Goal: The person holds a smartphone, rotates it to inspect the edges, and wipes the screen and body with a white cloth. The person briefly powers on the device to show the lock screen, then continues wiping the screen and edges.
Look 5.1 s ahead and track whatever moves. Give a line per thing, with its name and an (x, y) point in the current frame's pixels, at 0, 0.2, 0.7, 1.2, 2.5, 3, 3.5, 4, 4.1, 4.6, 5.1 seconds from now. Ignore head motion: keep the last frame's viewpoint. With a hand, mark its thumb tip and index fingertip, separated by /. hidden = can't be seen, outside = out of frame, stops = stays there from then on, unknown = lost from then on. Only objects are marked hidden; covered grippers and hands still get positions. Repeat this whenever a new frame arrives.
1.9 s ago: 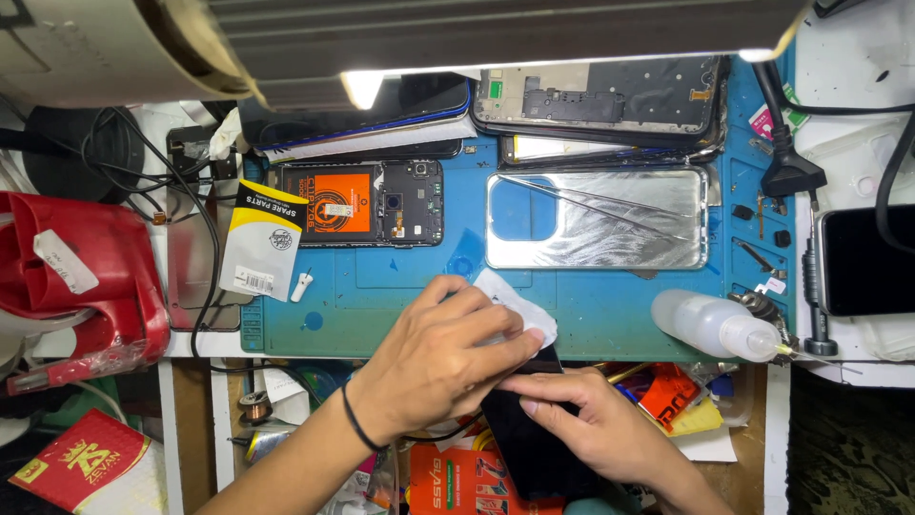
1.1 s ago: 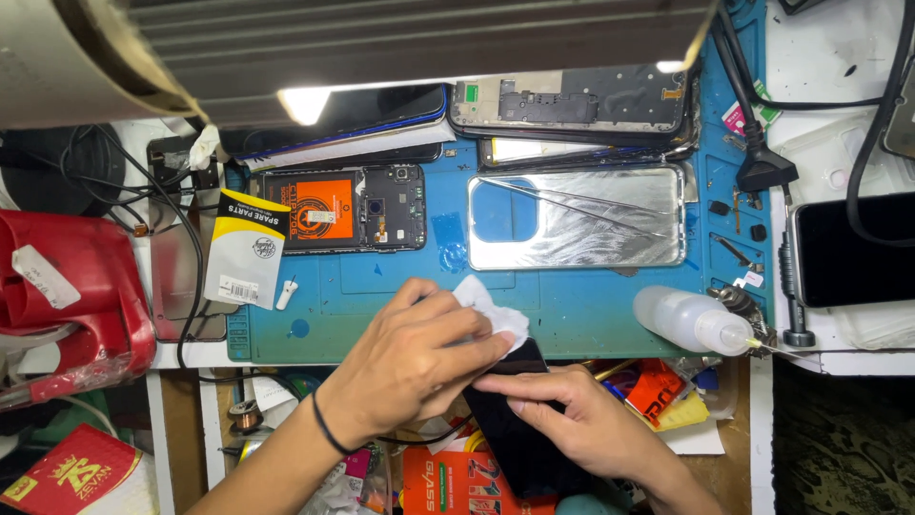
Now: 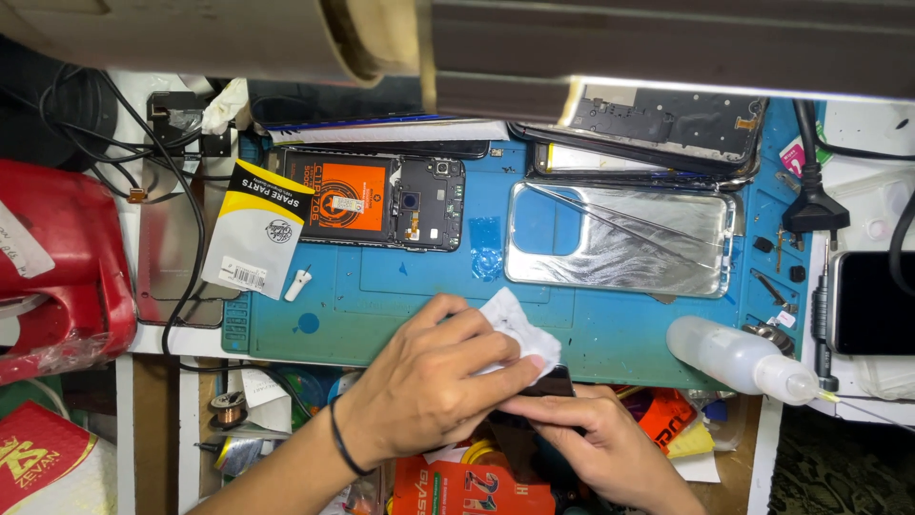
white cloth: (518, 329) (521, 329) (517, 329) (535, 326) (530, 328) (467, 335) (535, 329) (508, 334) (534, 326) (553, 327) (517, 329)
left hand: (521, 378)/(539, 360) (523, 383)/(548, 363) (516, 386)/(539, 362) (541, 383)/(562, 362) (533, 384)/(554, 363) (468, 344)/(485, 334) (530, 384)/(553, 366) (501, 385)/(529, 371) (536, 381)/(558, 362) (561, 388)/(576, 366) (518, 381)/(534, 370)
right hand: (533, 419)/(497, 406) (534, 419)/(500, 408) (533, 417)/(498, 403) (531, 418)/(499, 412) (533, 418)/(497, 409) (535, 420)/(499, 387) (536, 418)/(512, 402) stops

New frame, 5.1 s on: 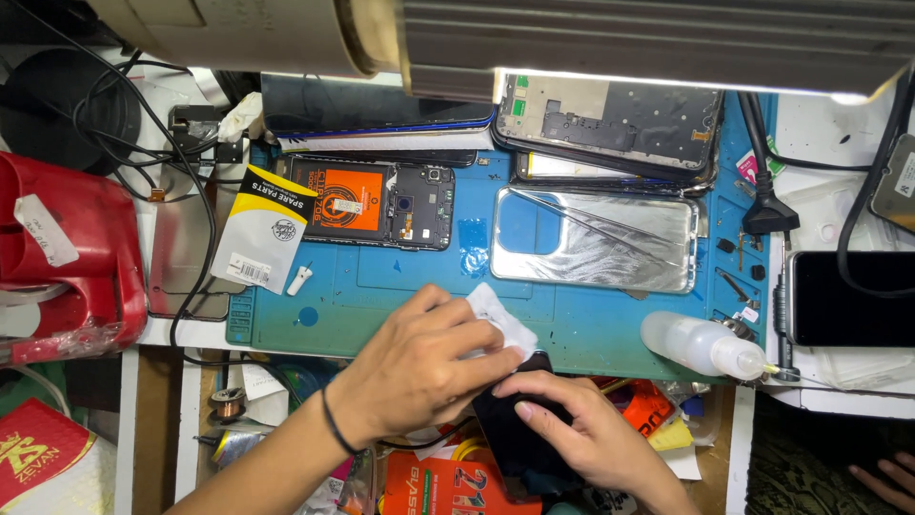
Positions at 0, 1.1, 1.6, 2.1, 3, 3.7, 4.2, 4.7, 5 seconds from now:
white cloth: (499, 318) (458, 359) (478, 325) (440, 331) (392, 349) (382, 339) (471, 332) (551, 336) (375, 320)
left hand: (500, 365)/(514, 355) (486, 304)/(499, 279) (486, 357)/(494, 353) (449, 363)/(463, 358) (389, 377)/(409, 372) (379, 372)/(402, 364) (472, 361)/(487, 361) (554, 355)/(562, 358) (381, 331)/(382, 313)

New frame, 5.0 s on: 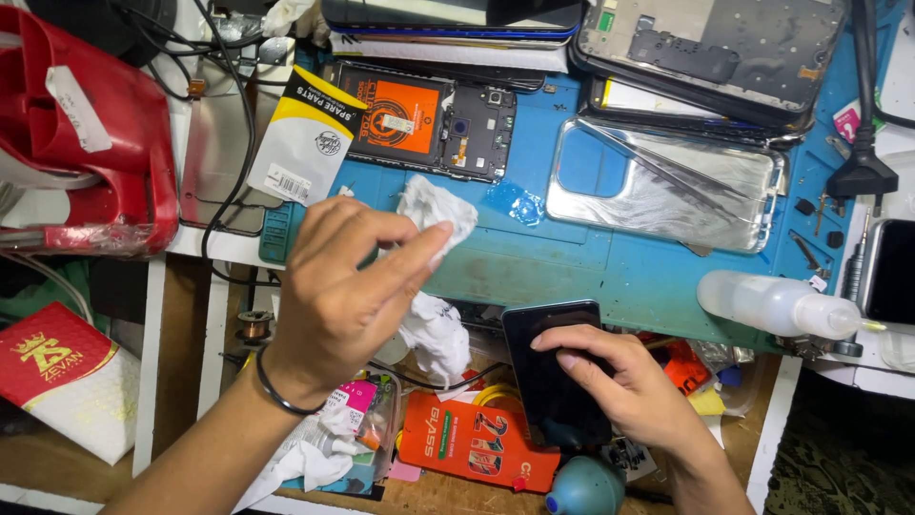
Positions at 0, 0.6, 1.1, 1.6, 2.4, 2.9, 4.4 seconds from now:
white cloth: (433, 236) (436, 300) (455, 321) (496, 308) (506, 303) (482, 292) (522, 299)
left hand: (436, 251)/(445, 226) (447, 338)/(460, 323) (480, 349)/(492, 337) (498, 320)/(521, 309) (505, 314)/(527, 310) (476, 295)/(505, 296) (525, 309)/(516, 306)

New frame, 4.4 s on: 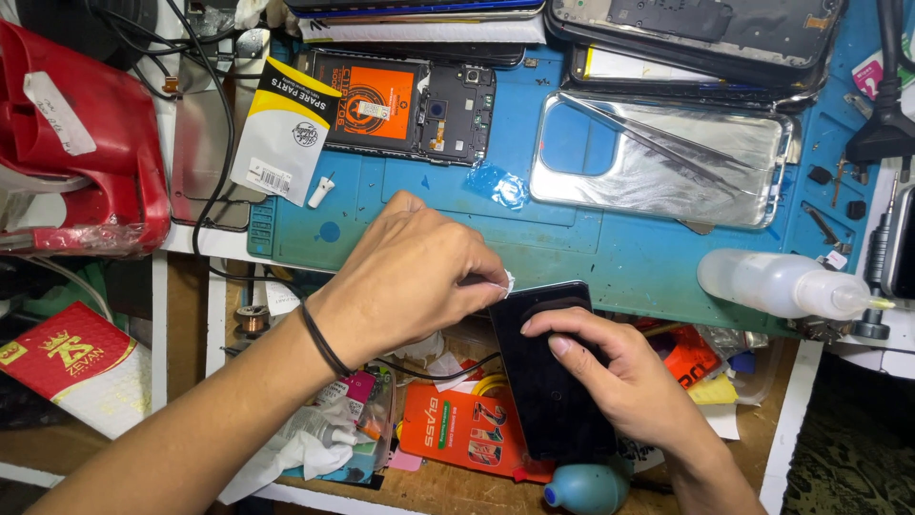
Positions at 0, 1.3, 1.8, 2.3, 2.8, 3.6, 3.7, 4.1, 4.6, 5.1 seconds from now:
white cloth: (505, 283) (512, 268) (582, 266) (603, 281) (437, 293) (443, 275) (455, 269) (564, 245) (477, 261) (434, 297)
left hand: (506, 293)/(499, 291) (519, 287)/(514, 282) (570, 272)/(559, 279) (579, 289)/(594, 276) (430, 291)/(433, 292) (448, 297)/(464, 289) (477, 301)/(484, 292) (579, 292)/(583, 281) (489, 297)/(495, 294) (466, 332)/(469, 324)

